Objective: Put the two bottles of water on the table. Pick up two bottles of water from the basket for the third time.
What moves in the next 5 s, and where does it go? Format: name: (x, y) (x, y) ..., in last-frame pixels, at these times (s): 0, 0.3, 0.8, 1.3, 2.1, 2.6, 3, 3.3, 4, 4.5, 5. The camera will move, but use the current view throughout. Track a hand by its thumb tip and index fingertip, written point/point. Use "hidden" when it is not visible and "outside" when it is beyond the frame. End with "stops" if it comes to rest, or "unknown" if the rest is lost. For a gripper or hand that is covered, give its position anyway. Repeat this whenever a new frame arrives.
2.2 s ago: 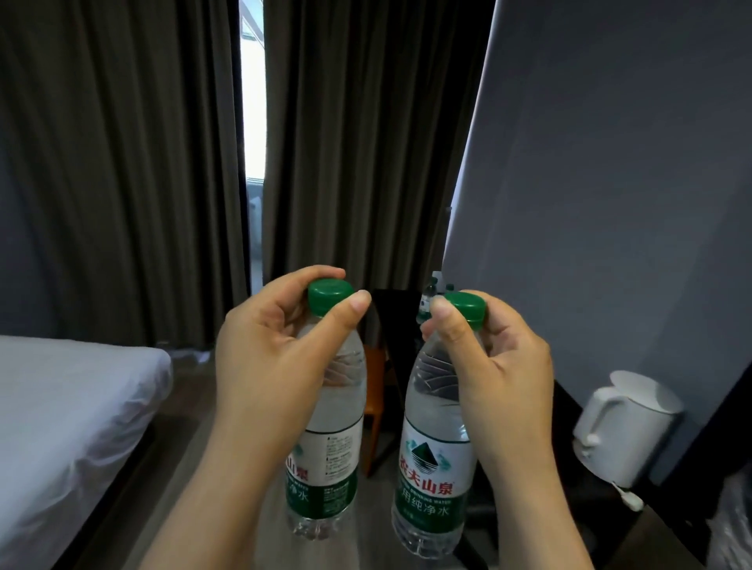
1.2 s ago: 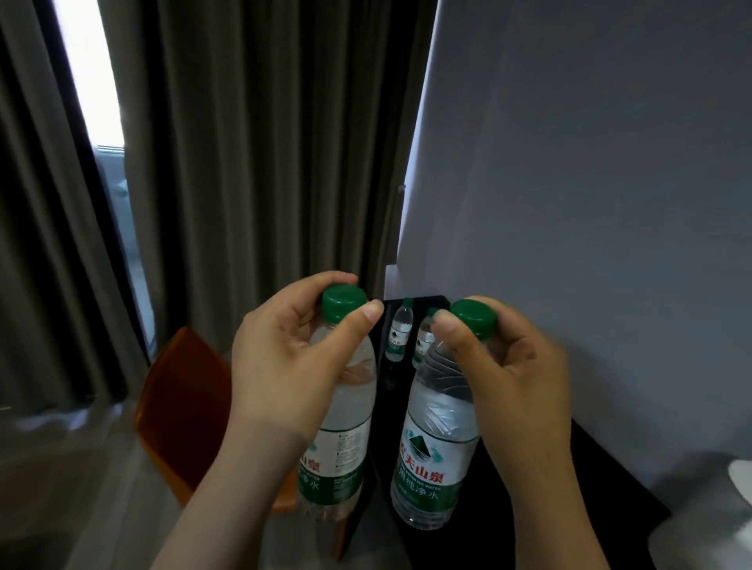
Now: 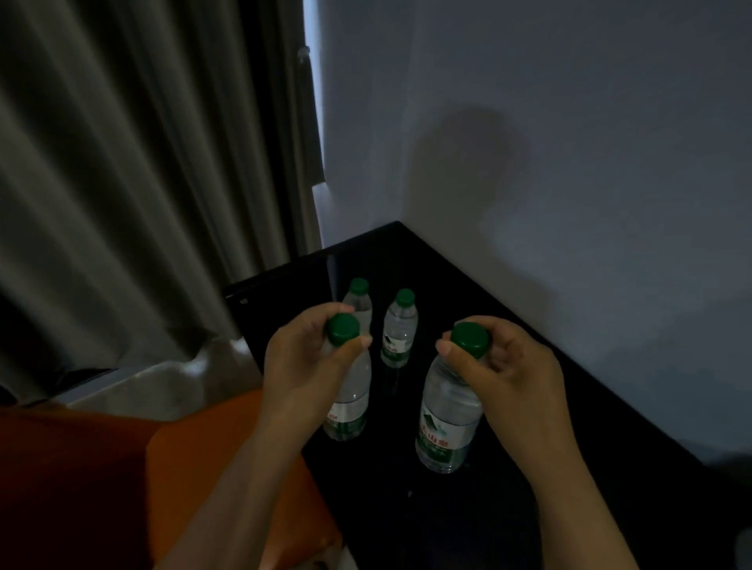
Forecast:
green-capped water bottle: (347, 380) (353, 380) (369, 362) stops
green-capped water bottle: (451, 400) (450, 409) (433, 432) (429, 434) (418, 387) stops
left hand: (366, 339)/(358, 312) (374, 345)/(367, 325) (383, 339)/(380, 324) (386, 333)/(382, 321) (385, 337)/(381, 325) (385, 337)/(381, 326) (384, 337)/(380, 324) (381, 335)/(379, 324) (356, 360)/(366, 335) (364, 397)/(376, 374) (496, 537)/(524, 509)
right hand: (441, 348)/(450, 337) (436, 360)/(447, 347) (420, 382)/(429, 370) (419, 392)/(427, 376) (408, 349)/(413, 337) (403, 349)/(411, 336) (406, 359)/(418, 340) (422, 400)/(441, 374) (420, 420)/(435, 394) (431, 450)/(448, 421) outside

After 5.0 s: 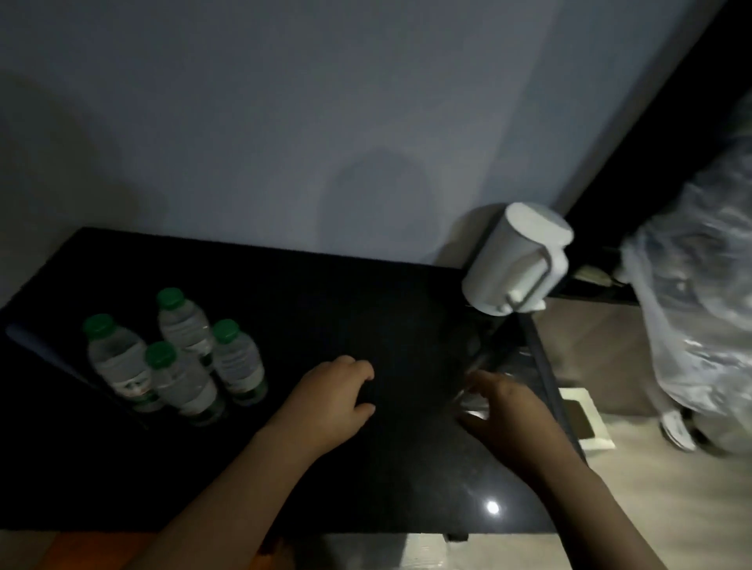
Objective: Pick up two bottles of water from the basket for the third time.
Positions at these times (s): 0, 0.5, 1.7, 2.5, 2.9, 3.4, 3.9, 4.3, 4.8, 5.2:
left hand: (381, 399)/(383, 367) (690, 531)/(683, 494) outside outside outside outside outside outside outside outside
right hand: (452, 412)/(456, 385) outside outside outside outside outside outside outside outside outside

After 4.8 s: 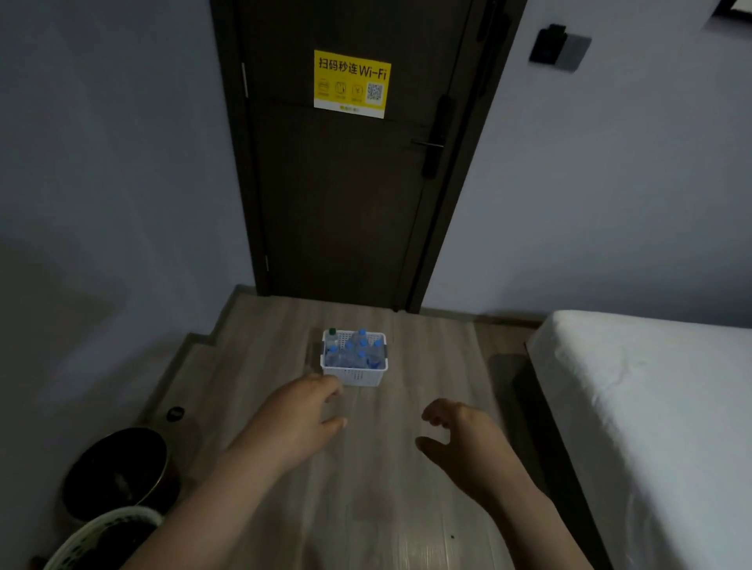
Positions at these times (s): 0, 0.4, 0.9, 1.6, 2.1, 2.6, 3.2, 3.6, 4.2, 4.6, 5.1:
green-capped water bottle: (333, 344) (333, 344) (333, 344) (333, 344) (333, 344) (333, 344) (333, 344) (333, 344) (335, 323) (339, 283) (340, 212)
blue-capped water bottle: (361, 343) (361, 343) (361, 343) (361, 343) (361, 343) (361, 343) (361, 343) (360, 342) (364, 320) (371, 280) (368, 200)
left hand: (349, 414)/(344, 390) (355, 315)/(352, 305) (359, 261)/(356, 255) (338, 248)/(335, 246) (340, 271)/(336, 269) (339, 308)/(336, 305) (338, 331)/(332, 322) (337, 332)/(334, 328) (338, 310)/(336, 306) (344, 265)/(341, 260) (345, 184)/(342, 176)
right hand: (413, 438)/(415, 410) (408, 334)/(411, 319) (406, 276)/(406, 269) (376, 251)/(379, 248) (372, 271)/(374, 268) (366, 308)/(367, 305) (359, 333)/(361, 327) (359, 334)/(360, 330) (364, 312)/(365, 307) (371, 269)/(371, 263) (371, 181)/(373, 173)

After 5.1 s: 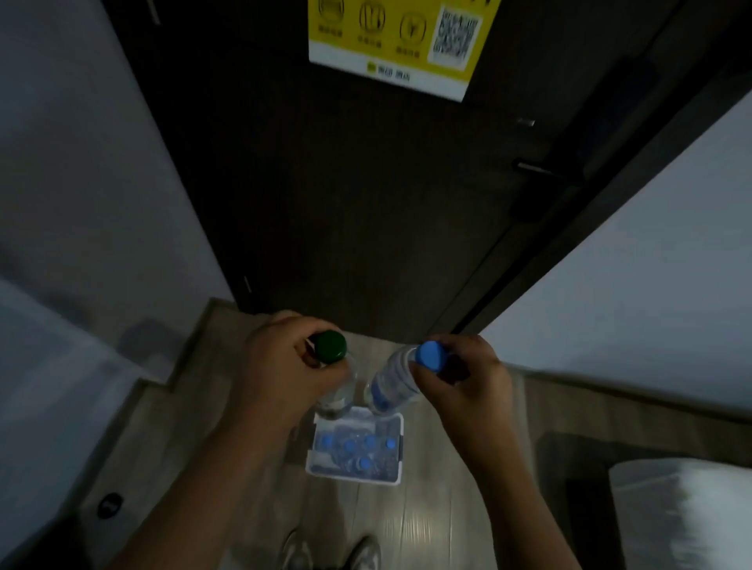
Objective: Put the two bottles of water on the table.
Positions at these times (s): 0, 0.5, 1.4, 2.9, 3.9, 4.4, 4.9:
green-capped water bottle: (334, 378) (230, 277) hidden hidden hidden hidden hidden
left hand: (346, 361)/(338, 333) (288, 100)/(259, 22) unknown
right hand: (415, 369)/(423, 347) (565, 176)/(562, 125) unknown

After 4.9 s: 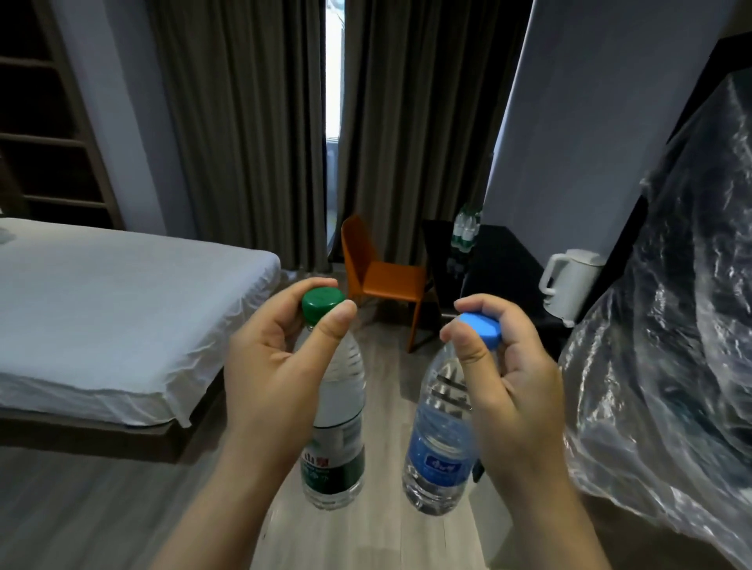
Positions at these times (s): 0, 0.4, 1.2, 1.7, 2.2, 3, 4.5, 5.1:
green-capped water bottle: (333, 400) (390, 305) (347, 208) (357, 183) (370, 169) (406, 166) (444, 196) (447, 198)
blue-capped water bottle: (447, 416) (460, 328) (383, 223) (383, 197) (393, 186) (423, 185) (448, 206) (452, 209)
left hand: (349, 308)/(344, 285) (402, 252)/(400, 239) (356, 184)/(355, 181) (365, 167)/(363, 161) (378, 159)/(378, 158) (415, 165)/(416, 164) (450, 205)/(452, 202) (452, 208)/(453, 203)
right hand: (456, 323)/(454, 307) (462, 265)/(460, 256) (383, 189)/(386, 188) (382, 173)/(385, 170) (393, 168)/(396, 165) (425, 174)/(429, 170) (450, 203)/(456, 202) (454, 205)/(459, 204)

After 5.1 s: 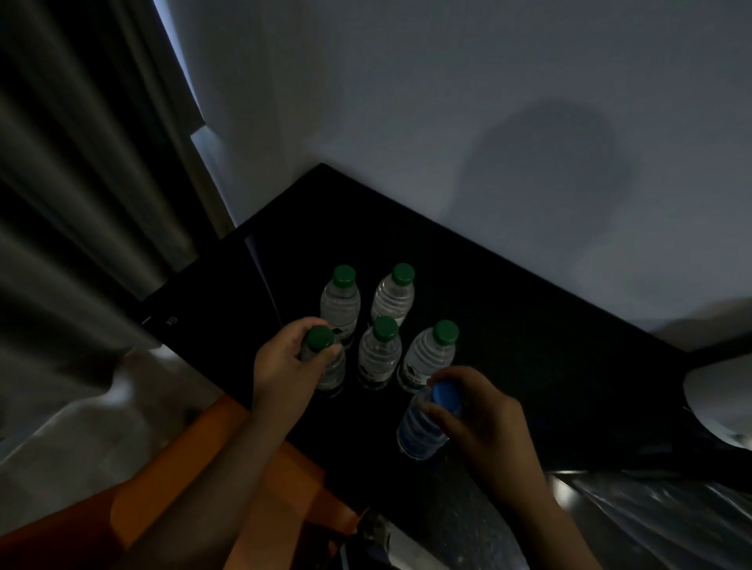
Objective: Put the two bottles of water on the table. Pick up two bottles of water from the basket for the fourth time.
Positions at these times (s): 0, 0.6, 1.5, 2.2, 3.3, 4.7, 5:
green-capped water bottle: (325, 362) (324, 357) (322, 359) (323, 368) (355, 427) hidden hidden
blue-capped water bottle: (427, 422) (409, 399) (410, 406) (416, 407) (416, 407) hidden hidden
left hand: (338, 346)/(332, 328) (339, 339)/(332, 328) (337, 340)/(330, 328) (337, 339)/(330, 330) (583, 524)/(590, 468) unknown
right hand: (425, 409)/(431, 379) (403, 389)/(408, 365) (407, 399)/(409, 381) (457, 440)/(460, 409) outside unknown

